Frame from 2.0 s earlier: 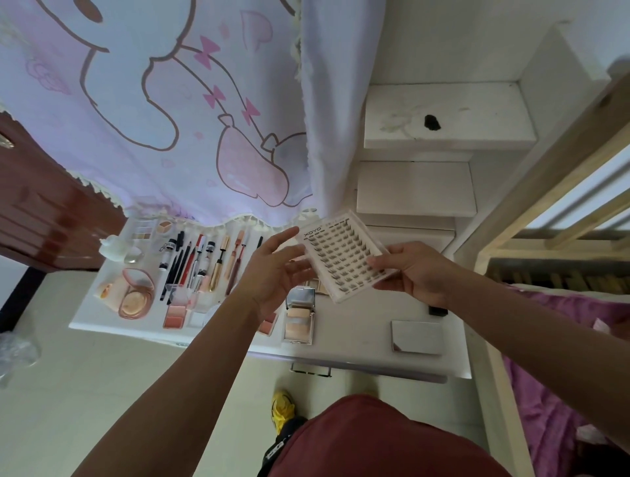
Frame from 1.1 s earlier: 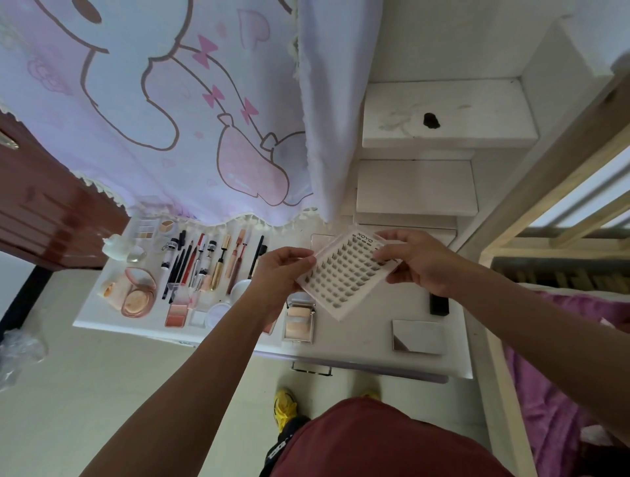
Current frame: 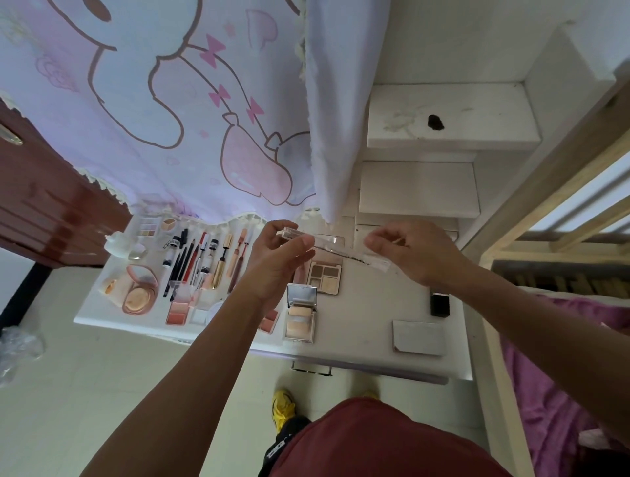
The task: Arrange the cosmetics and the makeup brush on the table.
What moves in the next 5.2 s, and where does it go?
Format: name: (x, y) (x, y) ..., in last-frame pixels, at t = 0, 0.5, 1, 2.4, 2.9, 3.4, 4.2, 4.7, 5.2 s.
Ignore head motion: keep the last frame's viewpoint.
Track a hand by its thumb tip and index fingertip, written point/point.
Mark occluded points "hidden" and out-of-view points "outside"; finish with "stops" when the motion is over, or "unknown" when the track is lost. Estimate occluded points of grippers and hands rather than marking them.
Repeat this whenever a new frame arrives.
clear false eyelash case: (340, 252) (335, 253) (332, 252) (358, 300) (378, 290) (382, 278) (385, 282) (383, 299) (383, 299)
silver mirrored powder compact: (418, 337) (418, 337) (418, 337) (418, 337) (418, 337) (418, 337) (418, 337) (413, 340) (409, 329)
left hand: (314, 245)/(300, 231) (325, 248)/(307, 238) (325, 252)/(308, 237) (331, 316)/(330, 281) (346, 314)/(338, 303) (353, 311)/(344, 301) (348, 315)/(337, 308) (345, 325)/(339, 320) (347, 323)/(341, 315)
right hand: (364, 236)/(366, 240) (352, 252)/(360, 258) (350, 258)/(346, 252) (399, 255)/(388, 260) (404, 246)/(400, 249) (399, 242)/(397, 243) (416, 264)/(422, 251) (420, 347)/(419, 323) (414, 353)/(417, 323)

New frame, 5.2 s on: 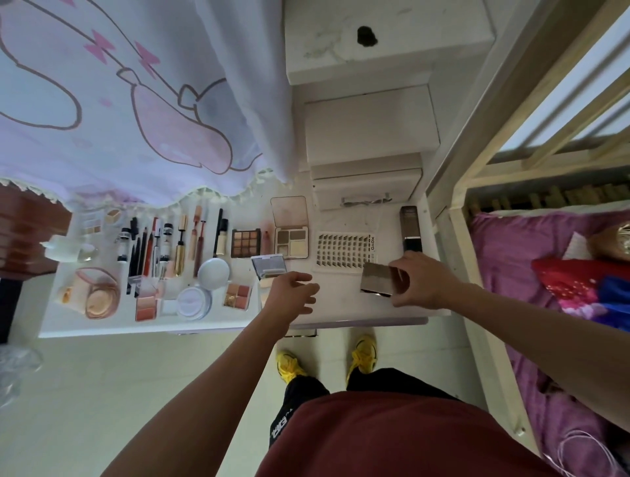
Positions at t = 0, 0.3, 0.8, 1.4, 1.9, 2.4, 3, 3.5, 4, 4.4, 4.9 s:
silver mirrored powder compact: (382, 279) (352, 244) (325, 224) (325, 223) (331, 229) (323, 236) (314, 221) (309, 233) (317, 234) (319, 230) (314, 231)
left hand: (316, 287)/(311, 279) (334, 254)/(324, 235) (311, 221)/(306, 203) (302, 224)/(302, 201) (296, 219)/(295, 215) (299, 227)/(306, 222) (286, 229)/(283, 200) (290, 224)/(285, 217) (300, 222)/(290, 212) (304, 218)/(293, 210) (292, 218)/(291, 210)
right hand: (389, 303)/(390, 271) (366, 266)/(360, 241) (354, 239)/(338, 223) (346, 227)/(344, 234) (338, 226)/(341, 230) (337, 213)/(340, 222) (328, 218)/(321, 225) (317, 229)/(331, 234) (320, 224)/(326, 229) (324, 222)/(337, 231) (311, 233)/(322, 241)

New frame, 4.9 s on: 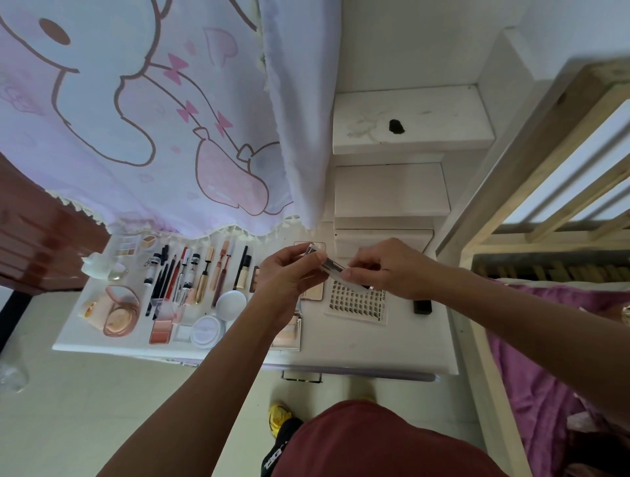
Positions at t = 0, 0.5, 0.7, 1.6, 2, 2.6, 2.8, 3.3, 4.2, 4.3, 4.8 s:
silver mirrored powder compact: (340, 271) (339, 272) (338, 271) (339, 282) (339, 279) (346, 297) (351, 309) (340, 339) (344, 333) stops
left hand: (323, 258)/(320, 251) (320, 262)/(318, 247) (319, 258)/(315, 251) (326, 274)/(313, 264) (318, 271)/(314, 255) (315, 308)/(319, 285) (318, 332)/(319, 308) (328, 365)/(313, 345) (329, 351)/(319, 346) (328, 353)/(325, 353) (330, 328)/(327, 322)
right hand: (339, 273)/(346, 281) (345, 274)/(339, 280) (339, 265)/(348, 285) (342, 279)/(339, 279) (351, 285)/(345, 280) (365, 278)/(356, 292) (372, 280)/(365, 291) (348, 311)/(347, 316) (370, 290)/(368, 289) (388, 283)/(387, 284) (409, 300)/(427, 303)

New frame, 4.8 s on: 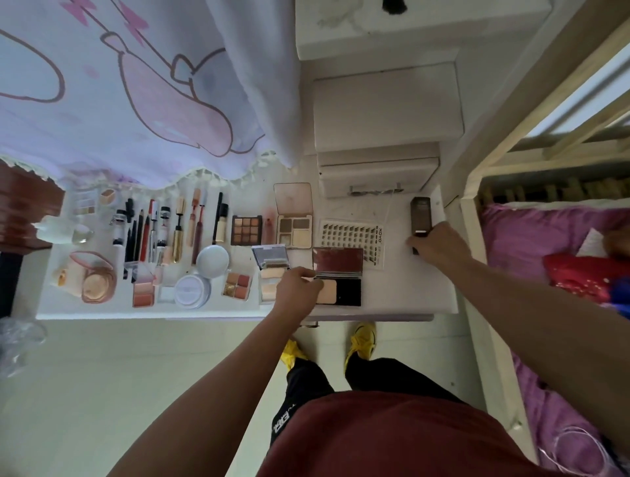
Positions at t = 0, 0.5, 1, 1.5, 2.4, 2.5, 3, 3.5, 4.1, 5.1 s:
brown foundation bottle: (421, 214) (419, 233) (334, 266) (298, 284) (344, 280) (349, 279) (355, 281) (380, 280) (407, 280) (404, 277)
black foundation bottle cap: (419, 243) (453, 249) (377, 273) (335, 300) (379, 295) (385, 292) (417, 290) (446, 274) (488, 247) (431, 230)
left hand: (320, 281)/(318, 274) (337, 241)/(338, 242) (316, 242)/(317, 252) (281, 259)/(285, 267) (325, 253)/(327, 262) (328, 252)/(331, 262) (332, 261)/(338, 271) (366, 288)/(366, 275) (411, 301)/(404, 291) (408, 296)/(389, 283)
right hand: (408, 242)/(427, 242) (433, 251)/(438, 249) (345, 286)/(352, 261) (309, 303)/(326, 289) (348, 299)/(376, 276) (351, 299)/(378, 278) (384, 298)/(387, 264) (414, 296)/(407, 242) (457, 246)/(465, 252) (411, 238)/(422, 224)

